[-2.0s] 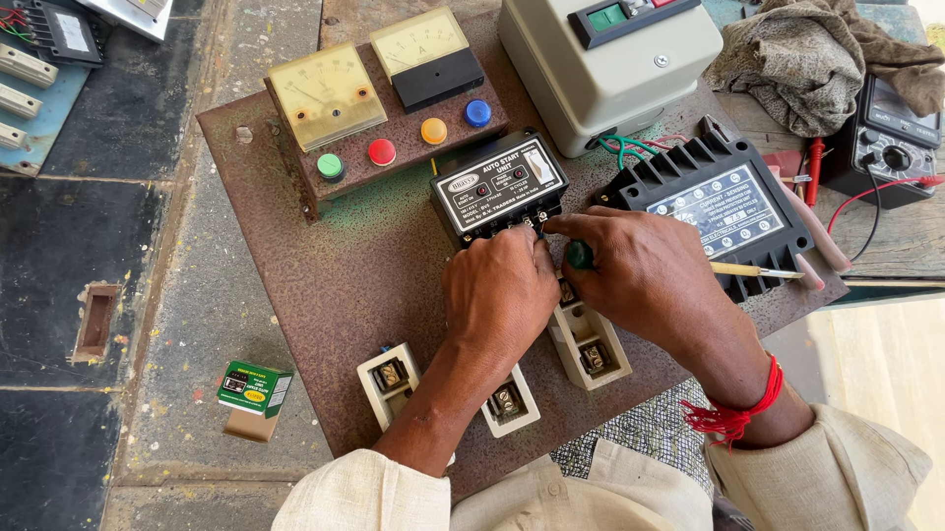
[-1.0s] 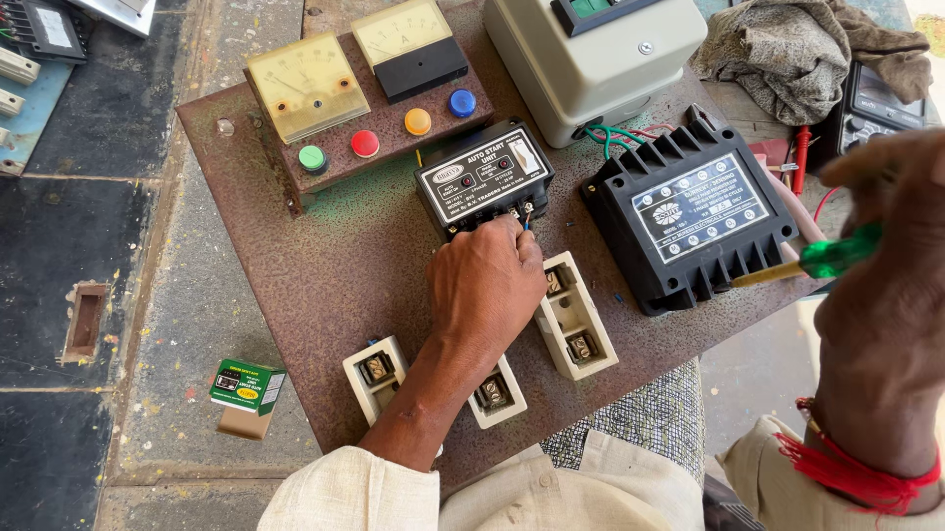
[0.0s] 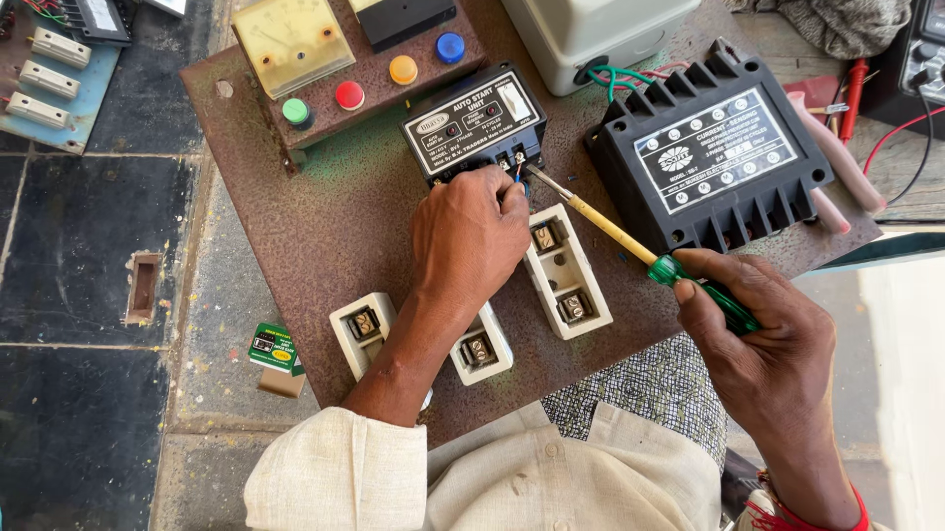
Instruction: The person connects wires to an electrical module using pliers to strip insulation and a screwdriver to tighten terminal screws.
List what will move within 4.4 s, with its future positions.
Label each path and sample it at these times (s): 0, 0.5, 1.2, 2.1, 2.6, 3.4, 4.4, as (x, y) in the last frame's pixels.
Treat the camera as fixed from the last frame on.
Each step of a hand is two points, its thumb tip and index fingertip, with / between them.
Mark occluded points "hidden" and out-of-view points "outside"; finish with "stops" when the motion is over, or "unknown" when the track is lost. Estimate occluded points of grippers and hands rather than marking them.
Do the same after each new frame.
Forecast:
green-handled screwdriver with yellow shaft: (650, 261) (641, 259) (632, 262) (630, 262) (641, 266) (674, 229) (680, 127)
right hand: (678, 287)/(680, 256) (668, 284)/(670, 254) (659, 289)/(662, 263) (662, 292)/(662, 264) (670, 295)/(672, 269) (708, 260)/(743, 235) (744, 152)/(842, 82)

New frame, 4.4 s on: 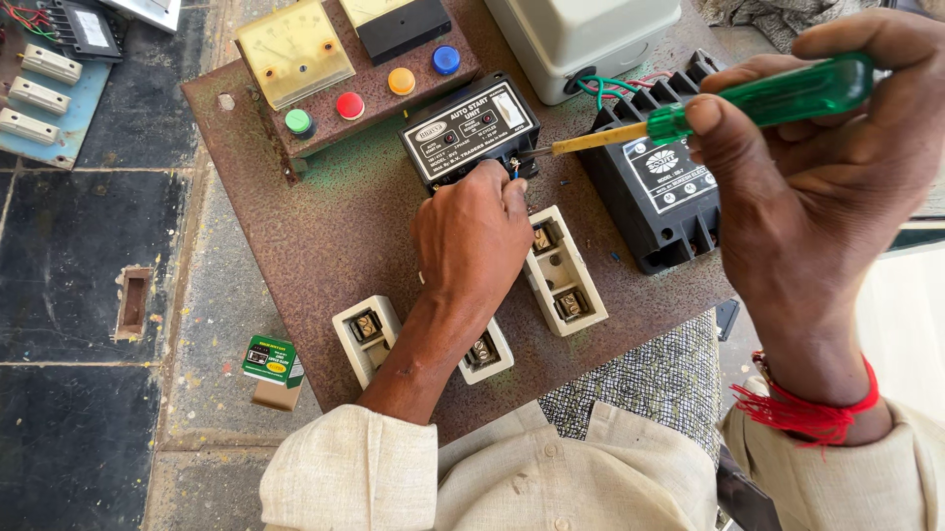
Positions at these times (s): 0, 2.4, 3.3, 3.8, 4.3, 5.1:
green-handled screwdriver with yellow shaft: (664, 125) (508, 85) (501, 79) (496, 75) (482, 84) (494, 69)
right hand: (723, 147)/(809, 81) (516, 19)/(552, 31) unknown

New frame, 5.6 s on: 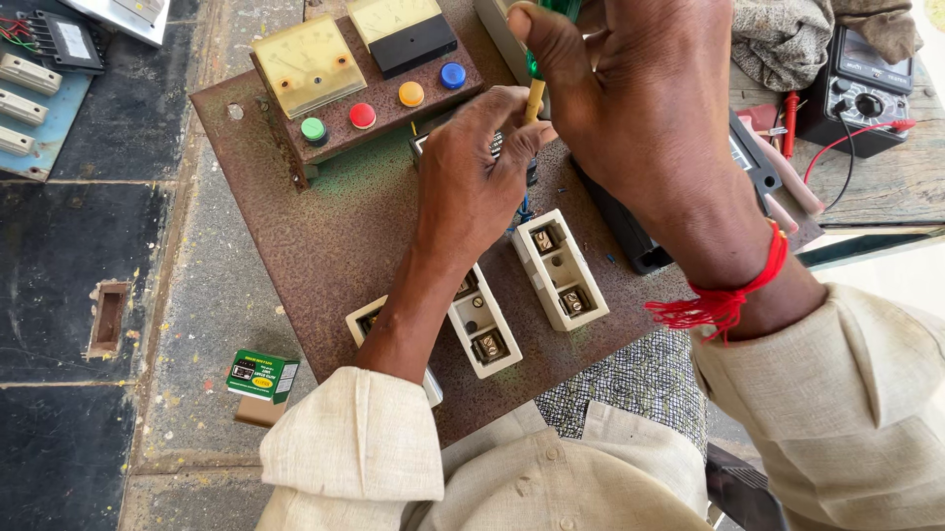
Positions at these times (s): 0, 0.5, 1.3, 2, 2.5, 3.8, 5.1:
green-handled screwdriver with yellow shaft: (539, 81) (535, 84) (548, 80) (549, 74) (648, 64) (584, 205) (595, 83)
left hand: (554, 124)/(538, 109) (546, 127)/(541, 121) (557, 145)/(544, 135) (548, 139)/(550, 134) (509, 206)/(527, 184) (516, 212)/(525, 194) (515, 206)/(514, 213)
right hand: (524, 19)/outside outside/(558, 20) outside/(584, 27) outside/(596, 23) outside/(666, 5) (545, 213)/(539, 196) outside/(687, 36)

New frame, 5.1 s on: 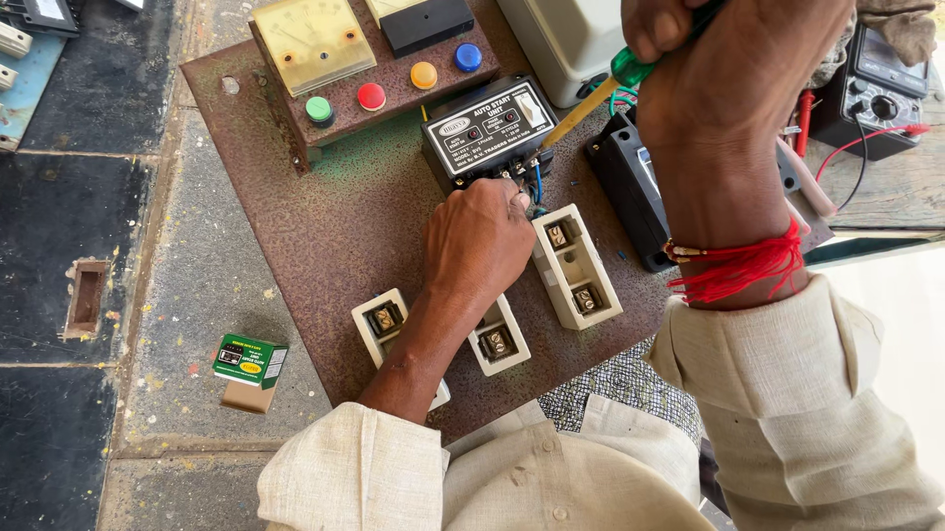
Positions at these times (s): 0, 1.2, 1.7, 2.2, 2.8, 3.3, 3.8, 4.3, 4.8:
green-handled screwdriver with yellow shaft: (617, 78) (548, 63) (544, 75) (548, 78) (597, 41) (713, 130) (683, 146) (676, 132) (707, 149)
left hand: (521, 202)/(519, 208) (519, 198)/(515, 223) (523, 202)/(514, 225) (519, 210)/(512, 223) (520, 210)/(516, 215) (513, 211)/(518, 195) (507, 214)/(519, 185) (514, 210)/(520, 198) (515, 202)/(516, 193)
right hand: outside/(719, 33) outside/(531, 0) outside/(527, 12) outside/(515, 36) outside/(569, 2) (548, 196)/(533, 164) (527, 165)/(558, 188) (557, 200)/(530, 173) (551, 161)/(549, 158)

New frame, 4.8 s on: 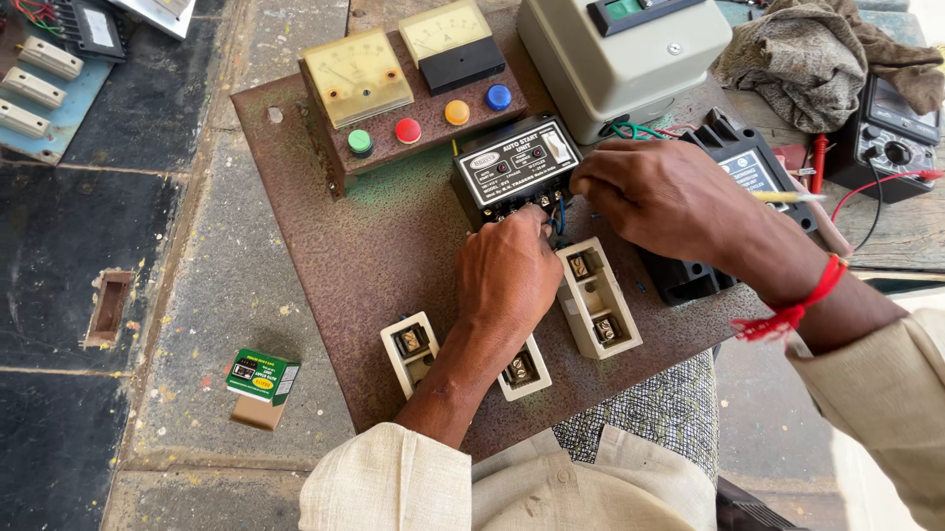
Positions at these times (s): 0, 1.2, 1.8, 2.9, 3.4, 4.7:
green-handled screwdriver with yellow shaft: (731, 195) (702, 264) (710, 270) hidden (712, 223) (653, 295)
left hand: (541, 234)/(543, 225) (540, 254)/(554, 233) (543, 251)/(552, 232) (554, 236)/(548, 231) (553, 237)/(545, 240) (549, 229)/(546, 232)
right hand: (581, 198)/(578, 194) (569, 221)/(575, 226) (561, 221)/(575, 226) (575, 203)/(584, 206) (863, 172)/(824, 190) (682, 324)/(696, 307)

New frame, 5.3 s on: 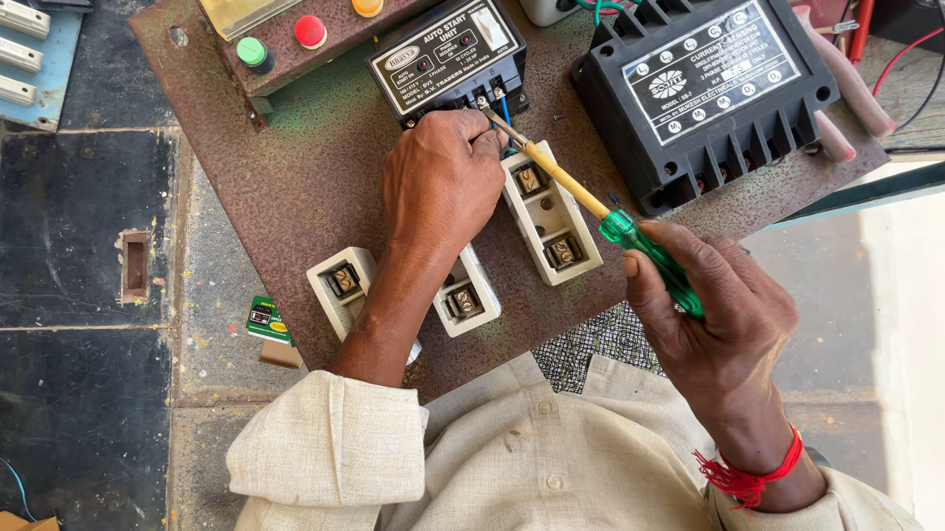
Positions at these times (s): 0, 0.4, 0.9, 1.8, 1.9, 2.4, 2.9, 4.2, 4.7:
green-handled screwdriver with yellow shaft: (605, 215) (605, 216) (591, 221) (651, 209) (627, 218) (606, 216) (629, 210) (664, 19) (653, 9)
left hand: (498, 133)/(497, 140) (497, 134)/(500, 138) (495, 133)/(496, 136) (497, 137)/(494, 160) (497, 138)/(492, 164) (497, 133)/(492, 149) (492, 131)/(488, 158) (492, 127)/(480, 155) (488, 135)/(480, 164)
right hand: (627, 255)/(651, 223) (625, 252)/(645, 222) (606, 263)/(631, 235) (678, 244)/(719, 242) (658, 250)/(699, 240) (634, 248)/(665, 245) (655, 241)/(694, 235) outside outside

